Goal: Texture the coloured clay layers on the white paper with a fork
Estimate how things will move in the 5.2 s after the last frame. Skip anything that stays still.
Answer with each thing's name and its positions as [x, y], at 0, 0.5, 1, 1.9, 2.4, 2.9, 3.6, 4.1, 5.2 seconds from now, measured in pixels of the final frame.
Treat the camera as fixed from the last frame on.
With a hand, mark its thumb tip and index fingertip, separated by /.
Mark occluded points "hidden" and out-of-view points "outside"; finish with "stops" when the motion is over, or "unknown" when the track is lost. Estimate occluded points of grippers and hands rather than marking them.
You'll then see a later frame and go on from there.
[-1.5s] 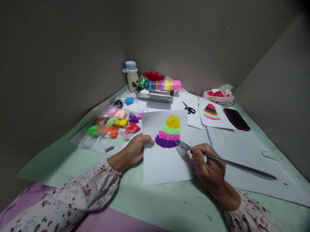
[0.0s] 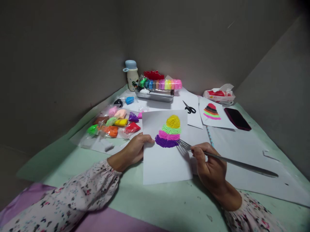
metal fork: [225, 159] [224, 163] [225, 160] [229, 163] [228, 161] [231, 162] [227, 161] [230, 163] [231, 159]
right hand: [196, 150]/[192, 154] [194, 152]/[190, 153] [195, 150]/[191, 153] [197, 151]/[192, 155] [197, 149]/[193, 153] [199, 150]/[194, 154] [196, 150]/[192, 154] [199, 150]/[194, 154] [202, 148]/[196, 152]

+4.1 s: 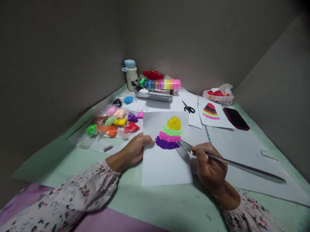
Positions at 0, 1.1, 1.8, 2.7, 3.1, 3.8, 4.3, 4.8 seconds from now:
metal fork: [229, 162] [230, 159] [216, 165] [215, 159] [217, 158] [221, 156] [223, 144] [217, 143]
white paper with yellow, green, pink and purple clay layers: [167, 148] [168, 149] [171, 147] [175, 146] [175, 144] [180, 155] [176, 168] [178, 165]
left hand: [154, 144]/[152, 140] [154, 144]/[152, 139] [155, 144]/[155, 139] [157, 143]/[155, 139] [159, 149]/[156, 144] [162, 148]/[163, 148] [161, 138]/[162, 146] [162, 144]/[164, 132]
right hand: [198, 150]/[193, 154] [201, 148]/[195, 152] [194, 142]/[189, 144] [197, 138]/[192, 139] [198, 136]/[193, 139] [197, 136]/[195, 138] [223, 132]/[205, 125] [200, 133]/[197, 141]

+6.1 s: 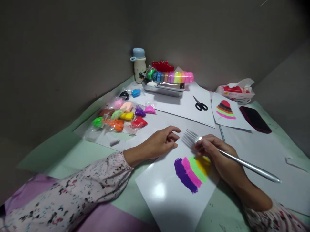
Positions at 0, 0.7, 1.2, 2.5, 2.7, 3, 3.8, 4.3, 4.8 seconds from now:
metal fork: [230, 157] [220, 155] [218, 153] [225, 165] [223, 165] [224, 165] [224, 163] stops
left hand: [176, 145]/[182, 134] [176, 145]/[178, 142] stops
right hand: [203, 142]/[199, 142] [192, 151]/[189, 146] [192, 152]/[187, 150] [194, 155]/[188, 154] [193, 155]/[187, 154] [193, 155]/[188, 154] [195, 154]/[189, 152] stops

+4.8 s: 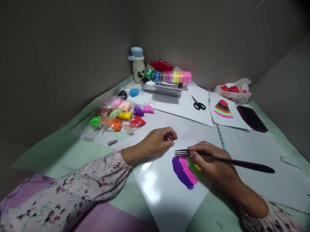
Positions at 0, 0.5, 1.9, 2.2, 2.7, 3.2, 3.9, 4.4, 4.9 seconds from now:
metal fork: [223, 160] [224, 161] [227, 165] [228, 164] [226, 162] [226, 163] [223, 162] [223, 163] [226, 164]

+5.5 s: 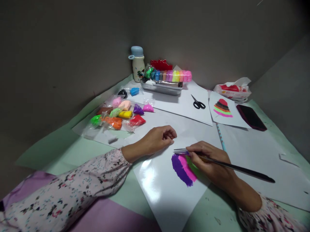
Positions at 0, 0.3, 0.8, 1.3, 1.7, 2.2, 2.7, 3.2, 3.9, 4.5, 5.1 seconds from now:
metal fork: [223, 164] [223, 164] [223, 161] [222, 160] [223, 161] [224, 160] [221, 160] [219, 162] [224, 161] [216, 145] [209, 143]
right hand: [192, 153]/[186, 152] [193, 153]/[186, 152] [193, 152]/[187, 151] [192, 151]/[187, 151] [192, 152]/[188, 152] [193, 151]/[188, 150] [191, 152]/[185, 151] [190, 153]/[184, 152] [191, 151]/[187, 149] [189, 147]/[188, 144] [185, 149]/[182, 147]

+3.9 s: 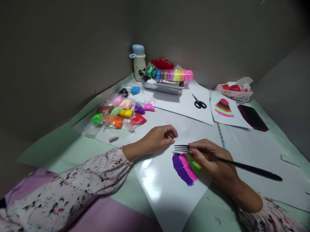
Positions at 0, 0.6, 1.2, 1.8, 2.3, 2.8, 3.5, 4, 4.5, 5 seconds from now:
metal fork: [226, 161] [218, 145] [210, 143] [211, 145] [211, 146] [211, 146] [214, 146] stops
right hand: [192, 150]/[189, 148] [191, 146]/[189, 144] [187, 148]/[183, 146] [187, 149]/[183, 149] [187, 150]/[183, 150] [187, 151]/[183, 150] [188, 150]/[184, 149] stops

